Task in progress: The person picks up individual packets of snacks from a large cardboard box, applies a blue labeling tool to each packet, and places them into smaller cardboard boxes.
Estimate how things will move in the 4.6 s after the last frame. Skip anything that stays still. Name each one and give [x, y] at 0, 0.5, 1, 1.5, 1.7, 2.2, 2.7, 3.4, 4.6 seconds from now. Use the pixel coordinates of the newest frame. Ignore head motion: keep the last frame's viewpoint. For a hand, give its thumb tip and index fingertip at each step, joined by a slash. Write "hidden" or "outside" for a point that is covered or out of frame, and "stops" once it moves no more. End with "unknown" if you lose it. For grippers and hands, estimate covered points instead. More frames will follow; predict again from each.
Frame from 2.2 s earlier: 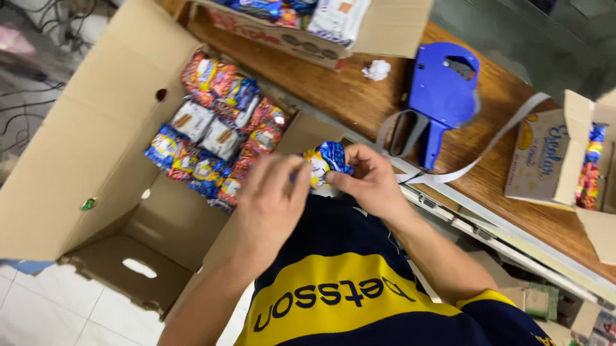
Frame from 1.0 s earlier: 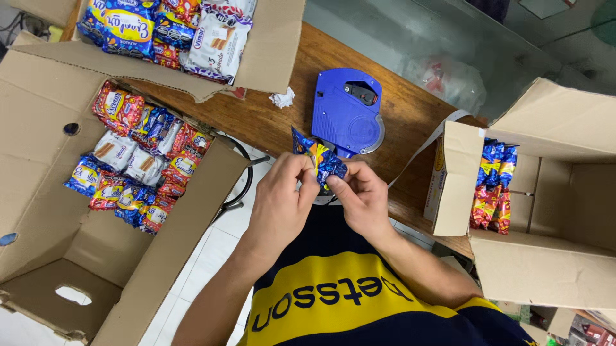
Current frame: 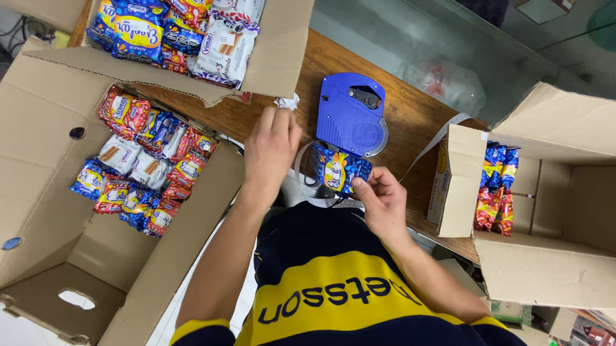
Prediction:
blue snack packet: [341, 172] [358, 179] [357, 180] [369, 191] [369, 196] [367, 202] [362, 201] [360, 194] [332, 192]
left hand: [289, 120]/[289, 124] [288, 105]/[288, 103] [285, 113]/[286, 115] [363, 190]/[373, 181] [366, 193]/[372, 187] [361, 197]/[353, 209] [353, 203]/[351, 207] [285, 97]/[282, 107] [327, 195]/[326, 181]
right hand: [355, 179]/[360, 181] [373, 188]/[378, 188] [376, 184]/[382, 183] [369, 195]/[375, 171] [370, 205]/[374, 175] [365, 207]/[366, 181] [362, 201]/[362, 178] [370, 197]/[372, 177] [353, 188]/[361, 163]

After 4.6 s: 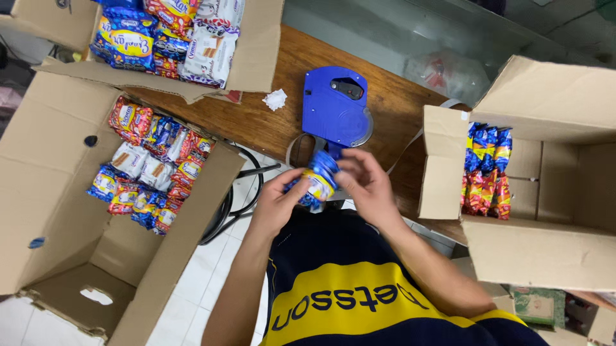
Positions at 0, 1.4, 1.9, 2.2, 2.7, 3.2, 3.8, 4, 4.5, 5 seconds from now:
blue snack packet: [316, 181] [260, 188] [255, 191] [262, 187] [246, 185] [251, 189] [254, 188] [262, 189] [366, 240] [549, 168]
blue price labeling gun: [336, 108] [307, 226] [305, 247] [305, 243] [296, 237] [337, 196] [340, 116] [338, 118] stops
left hand: [310, 183]/[311, 171] [250, 202]/[245, 185] [253, 201]/[255, 183] [257, 196]/[264, 183] [234, 192]/[251, 174] [245, 193]/[251, 173] [237, 194]/[245, 172] [251, 198]/[255, 174] [350, 248]/[353, 207] [539, 271]/[509, 221]
right hand: [335, 176]/[343, 151] [279, 268]/[287, 244] [289, 276]/[296, 257] [296, 276]/[305, 252] [294, 277]/[304, 243] [318, 237]/[331, 213] [331, 153]/[377, 129] [329, 159]/[359, 149] [385, 278]/[384, 241] [537, 172]/[559, 167]

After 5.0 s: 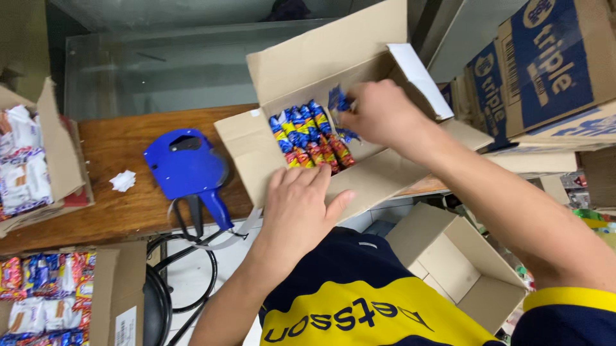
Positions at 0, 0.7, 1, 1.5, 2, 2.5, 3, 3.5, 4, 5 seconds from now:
blue snack packet: [341, 112] [332, 116] [328, 117] [331, 117] [329, 100] hidden hidden hidden hidden hidden
red snack packet: [88, 293] [88, 293] [88, 293] [88, 293] [88, 293] [88, 293] [88, 293] [84, 300] [59, 310] outside
left hand: [353, 194]/[327, 168] [373, 161]/[337, 164] [374, 157]/[338, 162] [376, 161]/[336, 158] [377, 181]/[343, 152] [214, 302]/[207, 293] outside [52, 331]/[54, 321] [29, 319]/[47, 307] outside
right hand: [333, 120]/[350, 108] [331, 106]/[333, 113] [324, 108]/[326, 112] [329, 101]/[334, 111] [334, 110]/[337, 94] [236, 329]/[232, 314] outside [93, 288]/[75, 287] [24, 319]/[11, 319] outside

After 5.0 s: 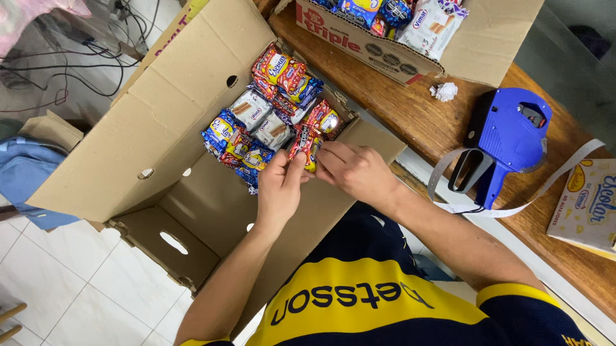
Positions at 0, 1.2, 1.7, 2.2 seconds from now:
red snack packet: [305, 147] [314, 167] [318, 170] [327, 172]
left hand: [303, 153]/[305, 165] [313, 174]/[314, 172] [313, 172]/[316, 168] [317, 173]/[319, 167]
right hand: [314, 161]/[322, 160] [331, 173]/[335, 181] [337, 170]/[337, 177] [355, 164]/[355, 170]

